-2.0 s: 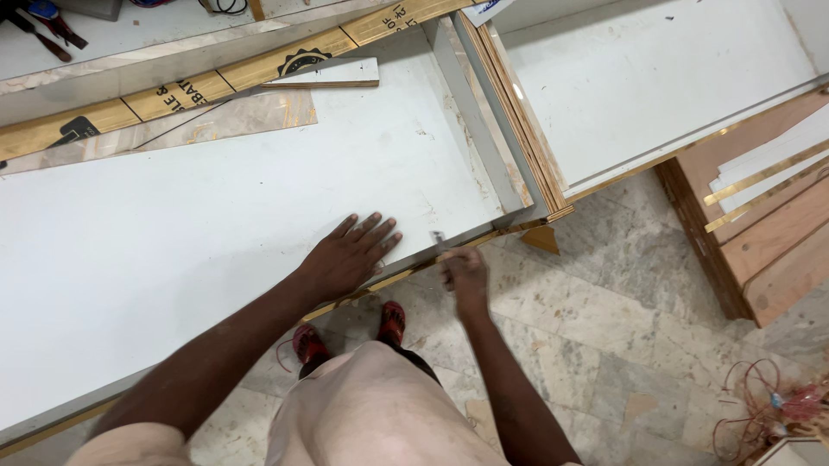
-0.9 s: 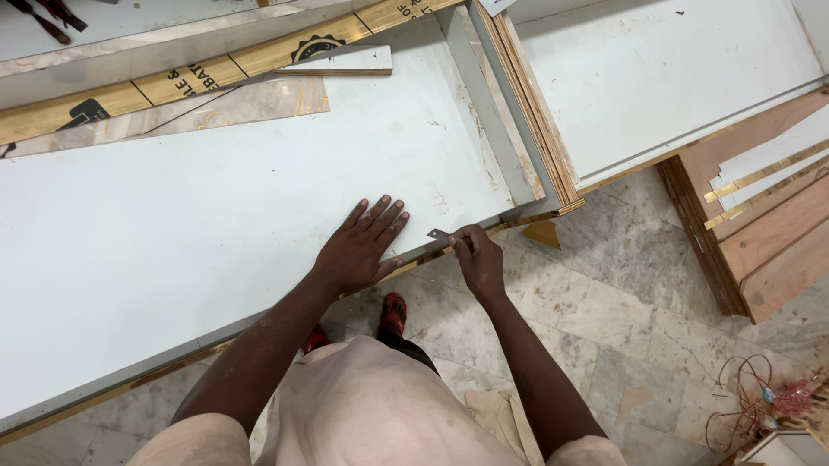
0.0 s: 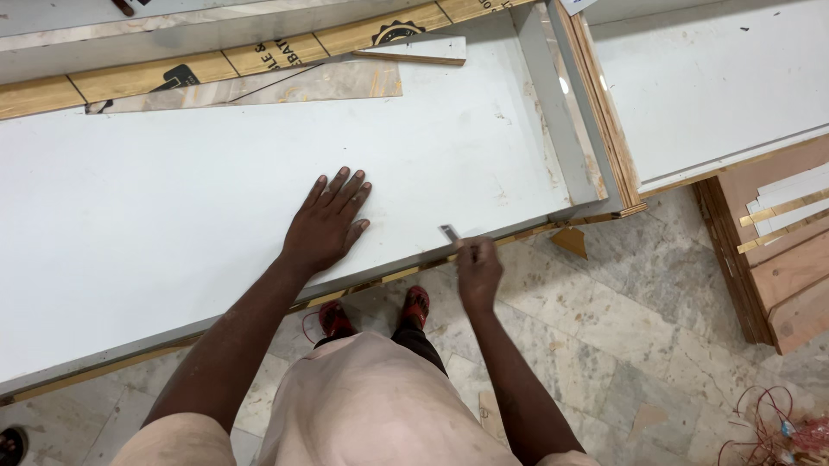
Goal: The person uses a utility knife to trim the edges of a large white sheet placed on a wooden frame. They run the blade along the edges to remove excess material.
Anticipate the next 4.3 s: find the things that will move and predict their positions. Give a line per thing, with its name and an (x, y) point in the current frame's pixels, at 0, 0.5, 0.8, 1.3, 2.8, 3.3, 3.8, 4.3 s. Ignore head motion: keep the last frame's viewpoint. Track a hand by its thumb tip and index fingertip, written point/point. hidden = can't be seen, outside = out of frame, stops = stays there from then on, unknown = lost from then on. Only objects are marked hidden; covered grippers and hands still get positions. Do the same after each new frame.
small metal utility knife blade: (451, 234) (385, 260) (368, 264) (357, 262) (364, 249) (380, 242) (388, 236) (275, 285)
left hand: (365, 223)/(367, 185) (361, 222)/(361, 187) (359, 223)/(359, 191) (344, 226)/(348, 196) (236, 263)/(219, 225) (238, 269)/(217, 230) (233, 273)/(211, 232) (217, 292)/(218, 248)
right hand: (448, 247)/(449, 252) (414, 259)/(420, 262) (394, 267)/(399, 274) (371, 273)/(374, 271) (385, 253)/(393, 257) (394, 247)/(402, 254) (385, 250)/(395, 254) (282, 299)/(289, 301)

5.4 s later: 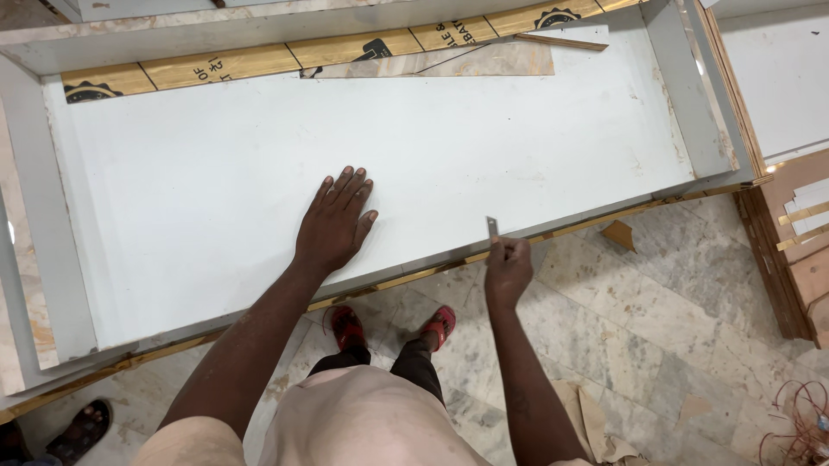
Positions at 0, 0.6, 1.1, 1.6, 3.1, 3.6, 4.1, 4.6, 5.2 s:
small metal utility knife blade: (494, 229) (432, 242) (550, 240) (456, 241) hidden (696, 191) (726, 214) (733, 221) outside
left hand: (374, 212)/(367, 184) (371, 212)/(365, 187) (357, 231)/(336, 183) (389, 315)/(389, 306) (455, 231)/(441, 180) (588, 178)/(573, 132) (646, 212)/(658, 177) (677, 174)/(686, 140) (685, 190)/(693, 170)
right hand: (483, 242)/(484, 249) (431, 262)/(437, 264) (545, 250)/(547, 256) (454, 250)/(455, 245) outside (705, 202)/(704, 205) (728, 226)/(728, 227) (736, 233)/(738, 232) outside

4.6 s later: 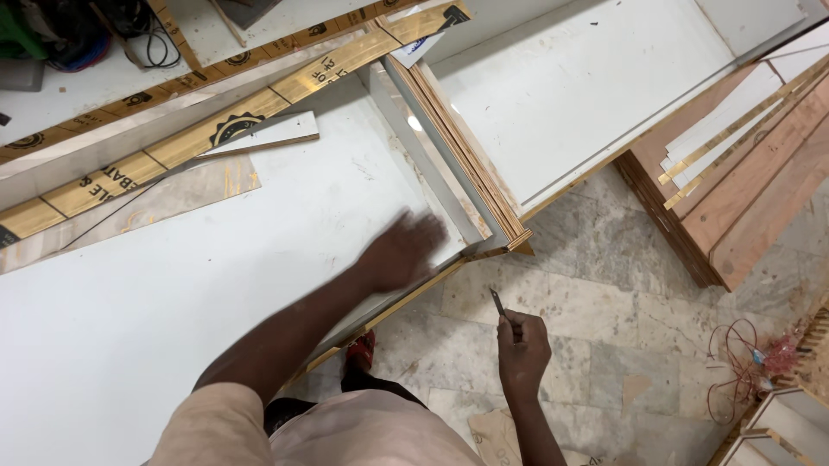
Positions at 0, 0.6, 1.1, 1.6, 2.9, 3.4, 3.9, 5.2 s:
small metal utility knife blade: (497, 303) (571, 104) (508, 215) (476, 271) (466, 251) (485, 256) (460, 255) (470, 248)
left hand: (434, 259)/(436, 216) (451, 271)/(461, 240) (421, 227)/(415, 198) (453, 281)/(462, 250) (456, 280)/(464, 248) (452, 275)/(455, 239) (448, 273)/(456, 244) (452, 282)/(467, 245)
right hand: (501, 317)/(506, 314) (588, 137)/(600, 155) (510, 240)/(521, 250) (474, 272)/(477, 271) (471, 252)/(469, 258) (486, 262)/(487, 265) (472, 262)/(469, 260) (471, 258)/(478, 253)

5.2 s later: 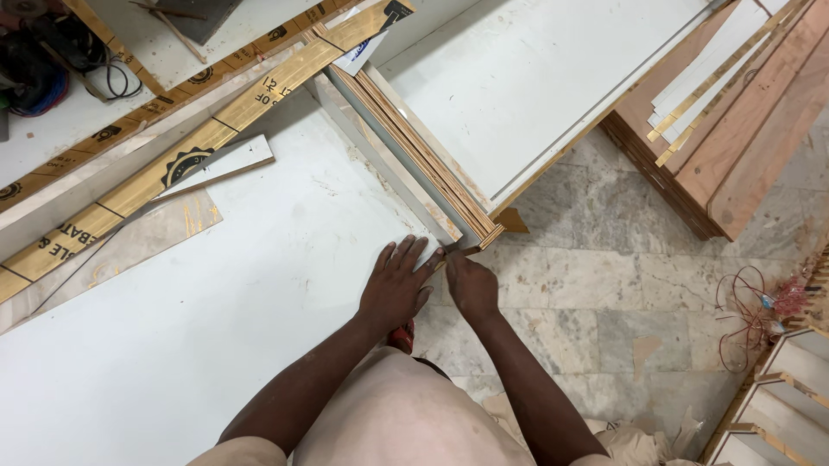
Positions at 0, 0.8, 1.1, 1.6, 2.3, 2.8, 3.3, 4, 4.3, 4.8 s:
small metal utility knife blade: (443, 251) (446, 252) (442, 248) (447, 254) (427, 260) (438, 259) (448, 257) stops
left hand: (428, 289)/(437, 250) (429, 292)/(439, 252) (429, 291)/(439, 251) (427, 288)/(429, 248) (419, 270)/(416, 235) (417, 258)/(416, 226) (427, 284)/(432, 253) stops
right hand: (446, 261)/(452, 255) (448, 264)/(456, 261) (445, 261)/(453, 262) (446, 261)/(454, 260) (434, 270)/(438, 264) (453, 276)/(460, 276) (453, 271)/(459, 264) stops

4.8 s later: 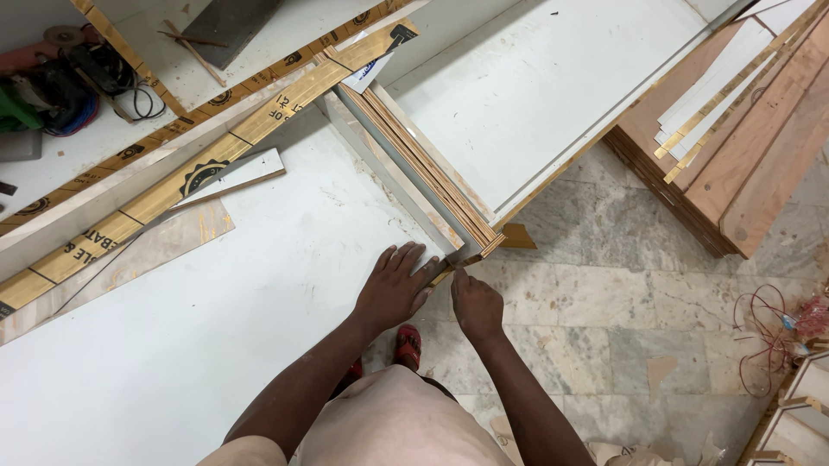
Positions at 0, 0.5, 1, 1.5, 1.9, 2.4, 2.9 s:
small metal utility knife blade: (451, 265) (452, 259) (439, 263) (403, 265) (357, 262) stops
left hand: (428, 289)/(435, 259) (428, 290)/(439, 258) (420, 283)/(414, 243) unknown
right hand: (454, 280)/(458, 269) (457, 274)/(457, 269) (441, 280)/(441, 276) (411, 273)/(414, 270) (364, 238)/(359, 202) (177, 416)/(156, 366) outside

